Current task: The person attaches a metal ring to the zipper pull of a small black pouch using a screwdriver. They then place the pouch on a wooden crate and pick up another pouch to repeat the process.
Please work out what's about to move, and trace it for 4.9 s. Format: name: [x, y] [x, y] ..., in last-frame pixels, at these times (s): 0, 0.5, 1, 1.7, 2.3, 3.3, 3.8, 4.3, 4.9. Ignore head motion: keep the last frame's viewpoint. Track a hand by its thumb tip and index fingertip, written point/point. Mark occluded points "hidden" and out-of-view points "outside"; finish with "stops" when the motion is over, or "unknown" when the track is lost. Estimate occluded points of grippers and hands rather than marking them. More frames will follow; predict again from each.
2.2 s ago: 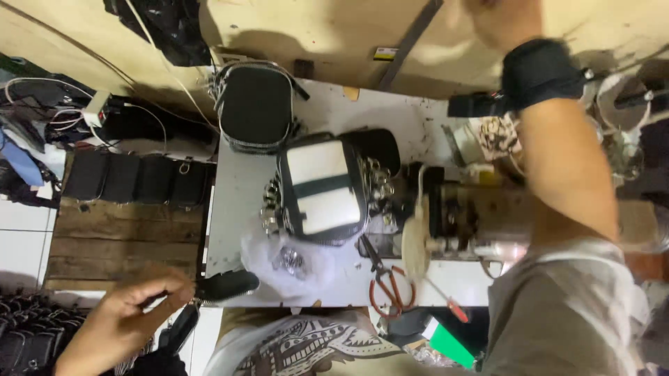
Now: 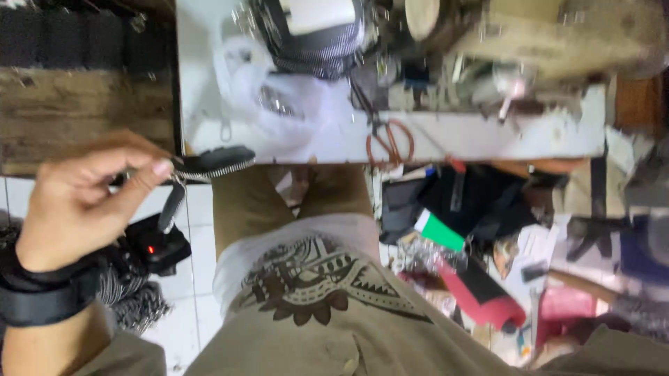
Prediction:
small black zipper pouch: [199, 171] [231, 211] [253, 223] [263, 243] [281, 242] [322, 216] [321, 207] [316, 214] [304, 214]
red-handled screwdriver: [435, 146] [435, 146] [435, 146] [435, 146] [435, 146] [435, 146] [418, 141] [414, 121] [427, 181]
left hand: [165, 173]/[168, 174] [199, 201]/[194, 216] [216, 216]/[216, 223] [227, 246]/[223, 254] [256, 240]/[252, 249] [322, 183]/[317, 200] [324, 178]/[319, 194] [321, 180]/[318, 196] [311, 178]/[308, 194]

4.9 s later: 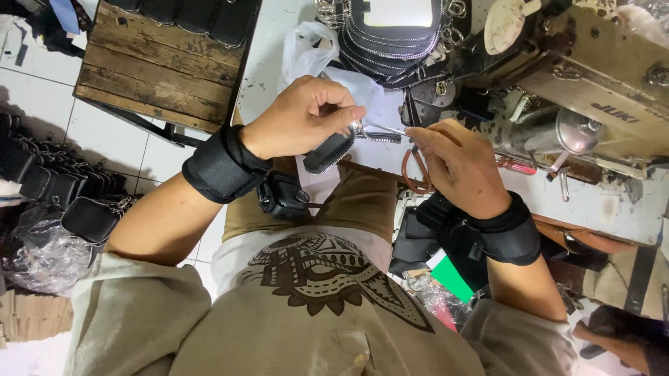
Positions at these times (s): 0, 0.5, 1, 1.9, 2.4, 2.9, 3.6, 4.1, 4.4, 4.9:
small black zipper pouch: [339, 146] [340, 157] [343, 123] [347, 137] [347, 123] [350, 118] [387, 123] [378, 120] [374, 120] [373, 124]
red-handled screwdriver: [460, 148] [475, 139] [452, 147] [456, 142] [445, 157] [444, 162] [477, 169] [469, 158] stops
left hand: [356, 113]/[348, 128] [369, 124]/[359, 136] [348, 66]/[339, 69] [358, 110]/[366, 82] [364, 114]/[365, 72] [366, 128]/[371, 77] [395, 137]/[400, 88] [384, 142]/[389, 84] [381, 141]/[385, 80] [376, 175]/[382, 82]
right hand: [422, 138]/[409, 132] [377, 143]/[382, 140] [353, 143]/[377, 154] [357, 135]/[372, 141] [348, 156]/[364, 159] [350, 158]/[365, 158] [386, 152]/[399, 159] [377, 150]/[389, 156] [371, 153]/[386, 157] [373, 157]/[386, 161]

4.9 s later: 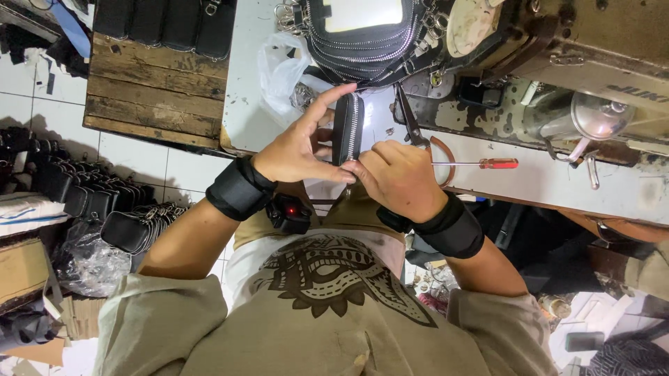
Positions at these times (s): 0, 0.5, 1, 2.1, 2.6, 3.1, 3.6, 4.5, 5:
small black zipper pouch: [348, 127] [346, 131] [336, 154] [329, 162] [328, 162] [326, 161] [334, 154] [340, 150] [340, 152]
red-handled screwdriver: [445, 164] [455, 158] [453, 154] [449, 153] [446, 155] [448, 155] [460, 153] stops
left hand: [354, 182]/[353, 82] [358, 179]/[344, 75] [357, 199]/[353, 102] [355, 136]/[361, 132] [356, 135]/[358, 130] [360, 137]/[355, 139] [352, 119]/[351, 124] [342, 105]/[345, 114] [352, 123]/[349, 126]
right hand: [351, 162]/[368, 164] [355, 155]/[379, 162] [362, 138]/[377, 146] [356, 144]/[372, 148] [354, 147]/[371, 149] [354, 146]/[372, 149] [379, 138]/[386, 145] [370, 131]/[375, 127] [350, 130]/[353, 134]

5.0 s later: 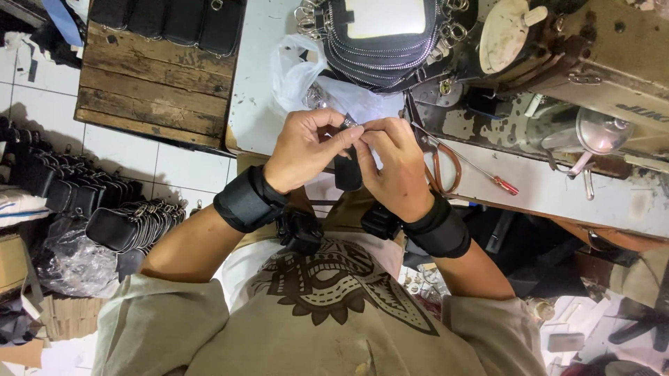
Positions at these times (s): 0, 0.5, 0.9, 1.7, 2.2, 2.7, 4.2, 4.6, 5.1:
left hand: [361, 130]/[357, 133] [359, 131]/[358, 133] [352, 123]/[355, 131] [343, 118]/[348, 127] [347, 125]/[353, 130] [345, 129]/[351, 132] stops
right hand: [359, 138]/[362, 141] [357, 140]/[361, 145] [356, 140]/[358, 145] [354, 144]/[357, 152] [352, 142]/[355, 149] [362, 136]/[357, 129] [356, 149]/[356, 151] [354, 149]/[354, 154] [352, 152]/[351, 154]

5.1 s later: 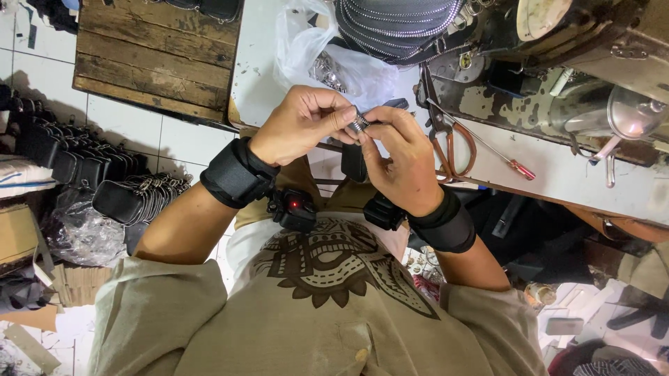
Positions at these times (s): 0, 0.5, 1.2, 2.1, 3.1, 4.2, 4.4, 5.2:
left hand: [357, 112]/[362, 120] [350, 100]/[355, 119] [361, 130]/[360, 124] [368, 115]/[367, 117] [362, 105]/[363, 118] [364, 111]/[366, 117] [366, 114]/[367, 118] [372, 121]/[369, 116]

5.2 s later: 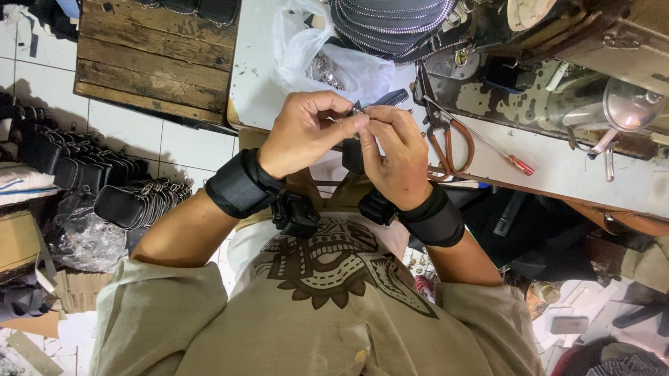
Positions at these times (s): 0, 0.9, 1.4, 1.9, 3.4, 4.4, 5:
left hand: [367, 121]/[364, 116] [365, 115]/[365, 122] [363, 112]/[364, 120] [347, 101]/[350, 108] [356, 114]/[359, 111] [357, 117]/[360, 117] [356, 118]/[360, 117]
right hand: [363, 122]/[363, 125] [365, 126]/[366, 128] [368, 127]/[367, 130] [368, 124]/[368, 127] [369, 122]/[367, 127] [377, 123]/[368, 117] [365, 131]/[366, 126]

